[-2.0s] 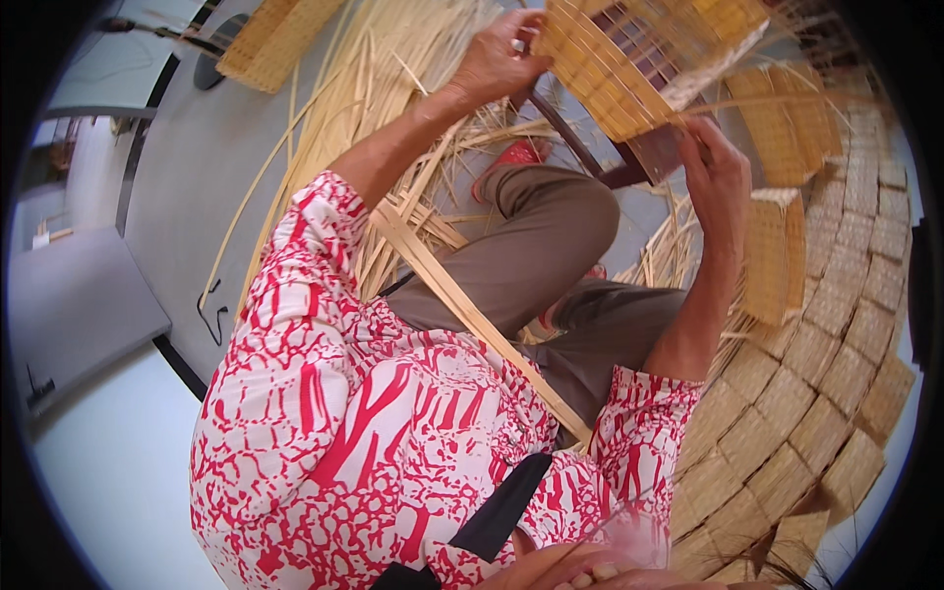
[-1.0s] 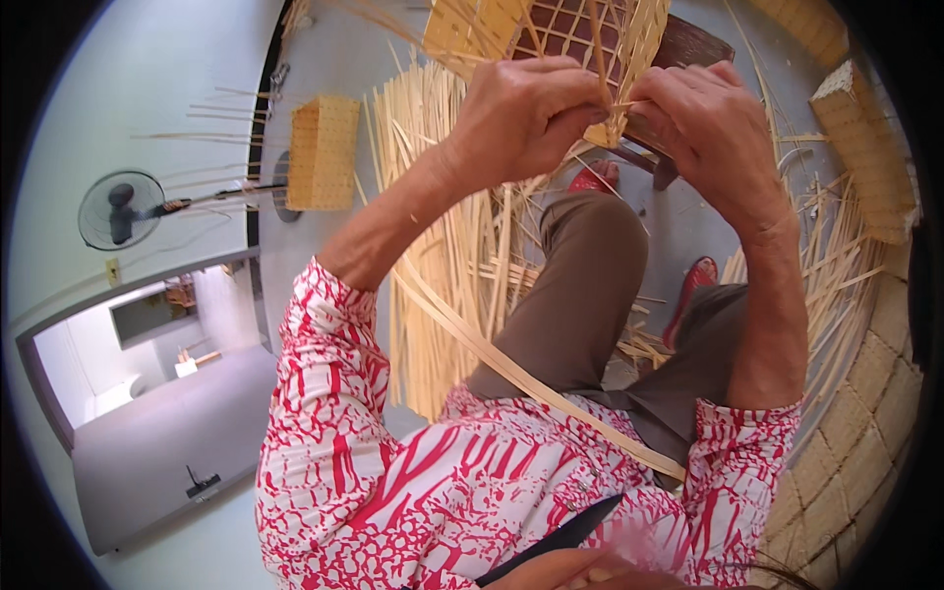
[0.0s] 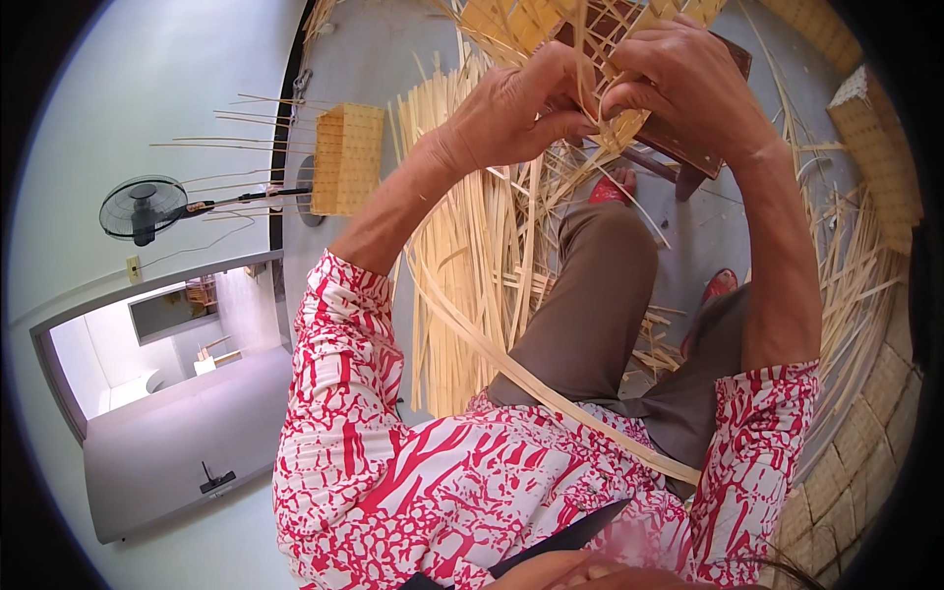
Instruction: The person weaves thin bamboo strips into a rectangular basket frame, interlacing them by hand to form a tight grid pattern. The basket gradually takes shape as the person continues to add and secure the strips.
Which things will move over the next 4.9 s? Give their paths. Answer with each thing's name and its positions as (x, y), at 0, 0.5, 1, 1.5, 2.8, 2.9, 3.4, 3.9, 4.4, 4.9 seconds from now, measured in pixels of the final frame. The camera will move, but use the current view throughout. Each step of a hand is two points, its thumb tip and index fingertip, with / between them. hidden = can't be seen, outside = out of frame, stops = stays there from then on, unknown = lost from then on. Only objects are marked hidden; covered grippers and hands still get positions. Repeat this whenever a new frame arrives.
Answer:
unfinished woven bamboo basket: (590, 37) outside outside outside outside (316, 6) outside (440, 0) outside (394, 26)
left hand: (586, 131)/(587, 78) (562, 91)/(553, 81) (560, 62)/(549, 61) (564, 86)/(551, 87) (553, 65)/(549, 53) (560, 69)/(555, 57) (567, 74)/(567, 65) (516, 63)/(516, 46) (545, 29)/(545, 5) (566, 57)/(573, 39)
right hand: (608, 111)/(643, 77) (610, 58)/(622, 38) (633, 85)/(634, 82) (642, 53)/(636, 43) (632, 32)/(619, 24) (626, 33)/(615, 21) (628, 2)/outside (664, 15)/outside (603, 44)/(574, 12) (556, 14)/(566, 18)

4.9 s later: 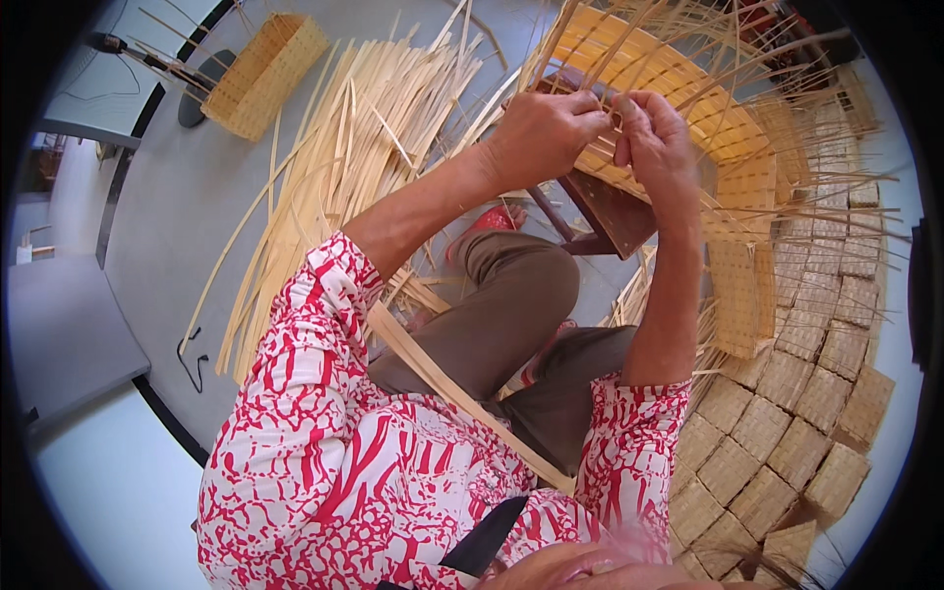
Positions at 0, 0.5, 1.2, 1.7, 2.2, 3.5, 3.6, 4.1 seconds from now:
unfinished woven bamboo basket: (664, 118) (671, 116) (660, 131) (666, 123) (667, 133) (624, 117) stops
small bunch of flat bamboo strips: (457, 395) (457, 395) (457, 395) (457, 395) (457, 395) (446, 356) stops
left hand: (587, 130)/(605, 125) (587, 131)/(617, 131) (532, 126)/(542, 85) (590, 104)/(534, 45) (583, 92)/(529, 49) (410, 309)/(411, 294) (422, 324)/(417, 300) (480, 316)/(459, 284)
right hand: (615, 104)/(612, 107) (625, 98)/(632, 110) (616, 112)/(614, 105) (604, 126)/(610, 114) (580, 118)/(600, 95) (511, 408)/(512, 393) (530, 412)/(529, 394) (610, 391)/(615, 374)

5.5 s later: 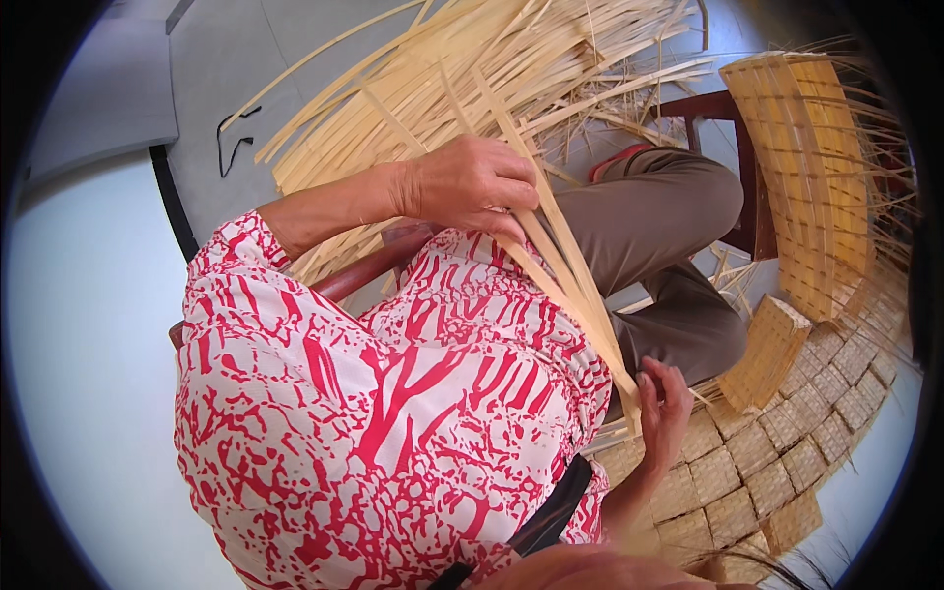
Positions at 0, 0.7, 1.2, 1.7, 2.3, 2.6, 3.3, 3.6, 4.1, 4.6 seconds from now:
long flat bamboo strip: (568, 243) (659, 242) (744, 179) (732, 196) (735, 219) (728, 211) (716, 224) (724, 356) (583, 516) (702, 420)
small bunch of flat bamboo strips: (543, 280) (589, 340) stops
left hand: (511, 229)/(531, 208) (630, 196)/(652, 170) (751, 130)/(764, 129) (713, 75)/(717, 74) outside outside outside (664, 97)/(704, 87) (869, 235)/(874, 194) (876, 301)/(883, 254)
right hand: (647, 377)/(649, 364) (687, 373)/(685, 370) (722, 403)/(717, 402) (727, 396)/(724, 395) (758, 294)/(763, 298) (765, 330)/(767, 325) (753, 373)/(759, 364) (686, 471)/(683, 465) (646, 528)/(647, 520) (729, 489)/(736, 483)

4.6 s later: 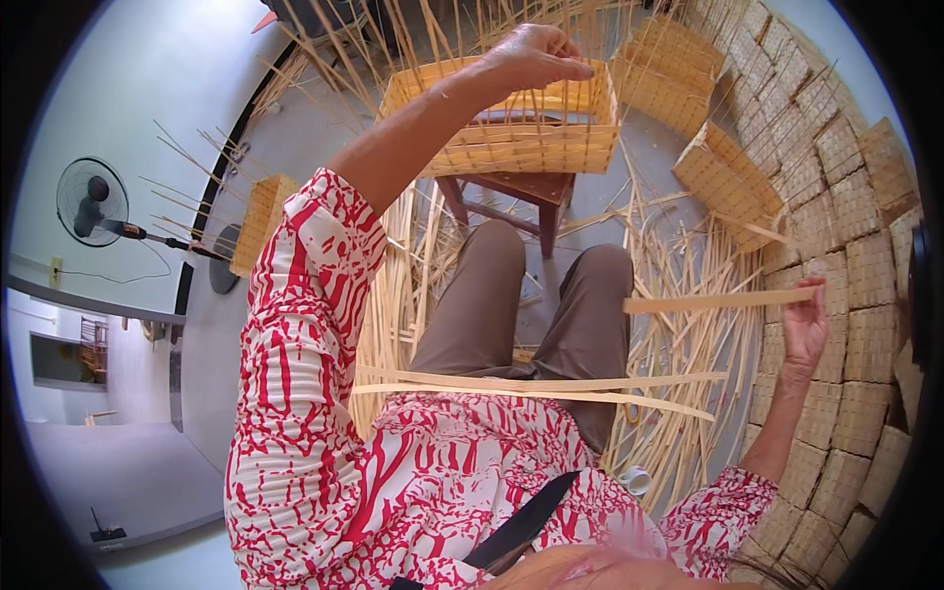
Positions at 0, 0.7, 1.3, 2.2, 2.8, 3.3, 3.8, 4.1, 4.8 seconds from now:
unfinished woven bamboo basket: (501, 118) (507, 118) (482, 118) (495, 126) (501, 129) (506, 138) (507, 129) (502, 126) (510, 127)
long flat bamboo strip: (737, 299) (693, 248) (612, 111) (608, 133) (592, 145) (567, 148) (564, 129) (561, 134) (561, 138)
left hand: (592, 70)/(566, 49) (658, 107)/(648, 101) (587, 129)/(595, 121) (497, 81)/(486, 65) (484, 124)/(484, 122) (478, 126)/(478, 123) (477, 114)/(478, 110) (475, 118)/(478, 114) (514, 102)/(510, 97)
right hand: (821, 284)/(818, 272) (791, 293)/(782, 292) (804, 263)/(788, 253) (713, 163)/(696, 159) (714, 187)/(699, 184) (628, 149)/(632, 141) (618, 142)/(620, 140) (618, 146)/(618, 145) (611, 157)/(616, 160)

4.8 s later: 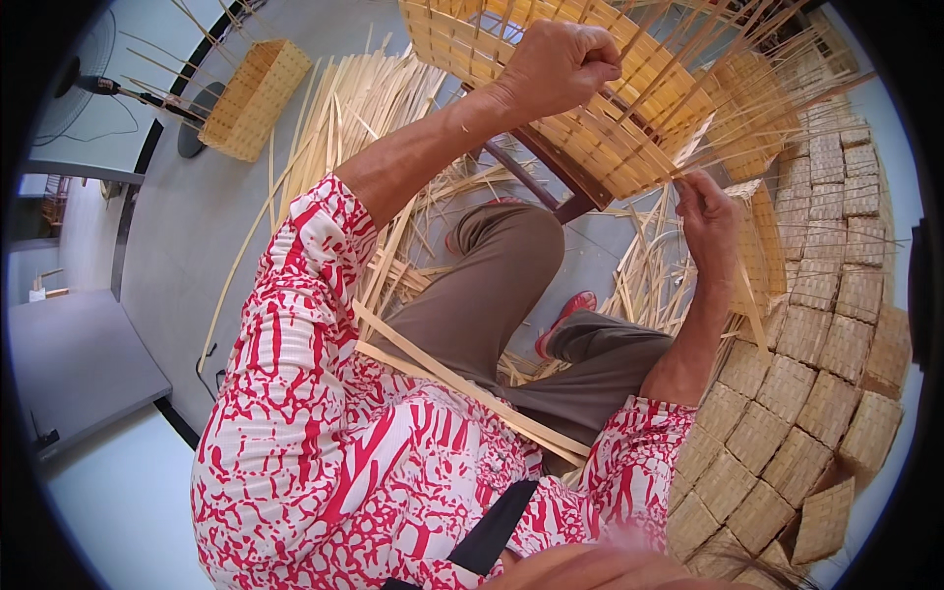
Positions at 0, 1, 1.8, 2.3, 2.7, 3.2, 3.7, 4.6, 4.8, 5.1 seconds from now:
unfinished woven bamboo basket: (583, 88) (577, 85) (590, 97) (582, 89) (592, 90) (593, 94) (605, 125) (594, 81) (582, 59) (582, 50)
long flat bamboo strip: (642, 136) (635, 135) (642, 139) (644, 136) (643, 171) (635, 173) (619, 203) (632, 142) (655, 128) (655, 133)
left hand: (615, 73)/(611, 64) (586, 44)/(584, 35) (551, 69)/(555, 64) (550, 140)/(563, 130) (623, 159)/(636, 145) (608, 162)/(618, 153) (588, 199)/(602, 194) (561, 133)/(559, 125) (556, 115)/(556, 107) (574, 115)/(572, 104)
right hand: (679, 181)/(681, 186) (680, 185)/(681, 189) (679, 184)/(679, 190) (672, 171)/(674, 176) (636, 173)/(638, 167) (634, 175)/(635, 164) (622, 200)/(665, 191) (635, 154)/(648, 139) (624, 153)/(620, 142) (689, 134)/(681, 124)

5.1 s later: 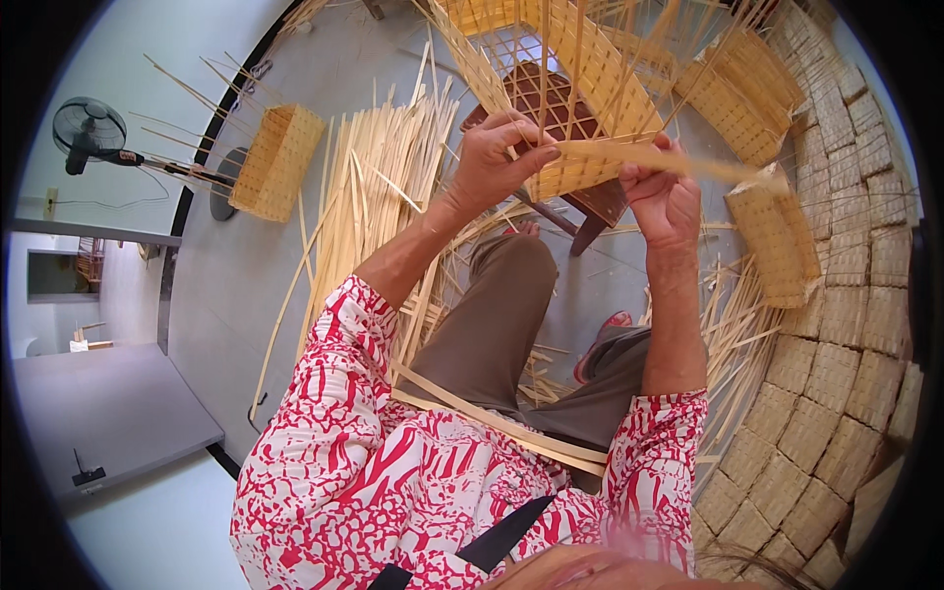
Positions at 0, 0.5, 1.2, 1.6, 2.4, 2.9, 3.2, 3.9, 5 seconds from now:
unfinished woven bamboo basket: (549, 88) (540, 85) (546, 83) (548, 87) (539, 79) (523, 109) (526, 111) (560, 95) (567, 114)
long flat bamboo strip: (634, 152) (650, 252) (645, 239) (657, 245) (667, 116) (607, 157) (605, 168) (617, 176) (684, 229)
left hand: (554, 153)/(551, 142) (561, 160)/(558, 147) (552, 166)/(549, 155) (561, 172)/(556, 160) (552, 145)/(550, 142) (466, 136)/(464, 133) (472, 137)/(470, 131) (506, 114)/(491, 91) (596, 168)/(596, 155)
right hand: (669, 143)/(658, 135) (587, 160)/(585, 129) (692, 136)/(679, 121) (695, 124)/(694, 108) (713, 147)/(712, 129) (630, 162)/(637, 157) (632, 173)/(636, 170) (631, 183)/(624, 174) (613, 177)/(609, 164)

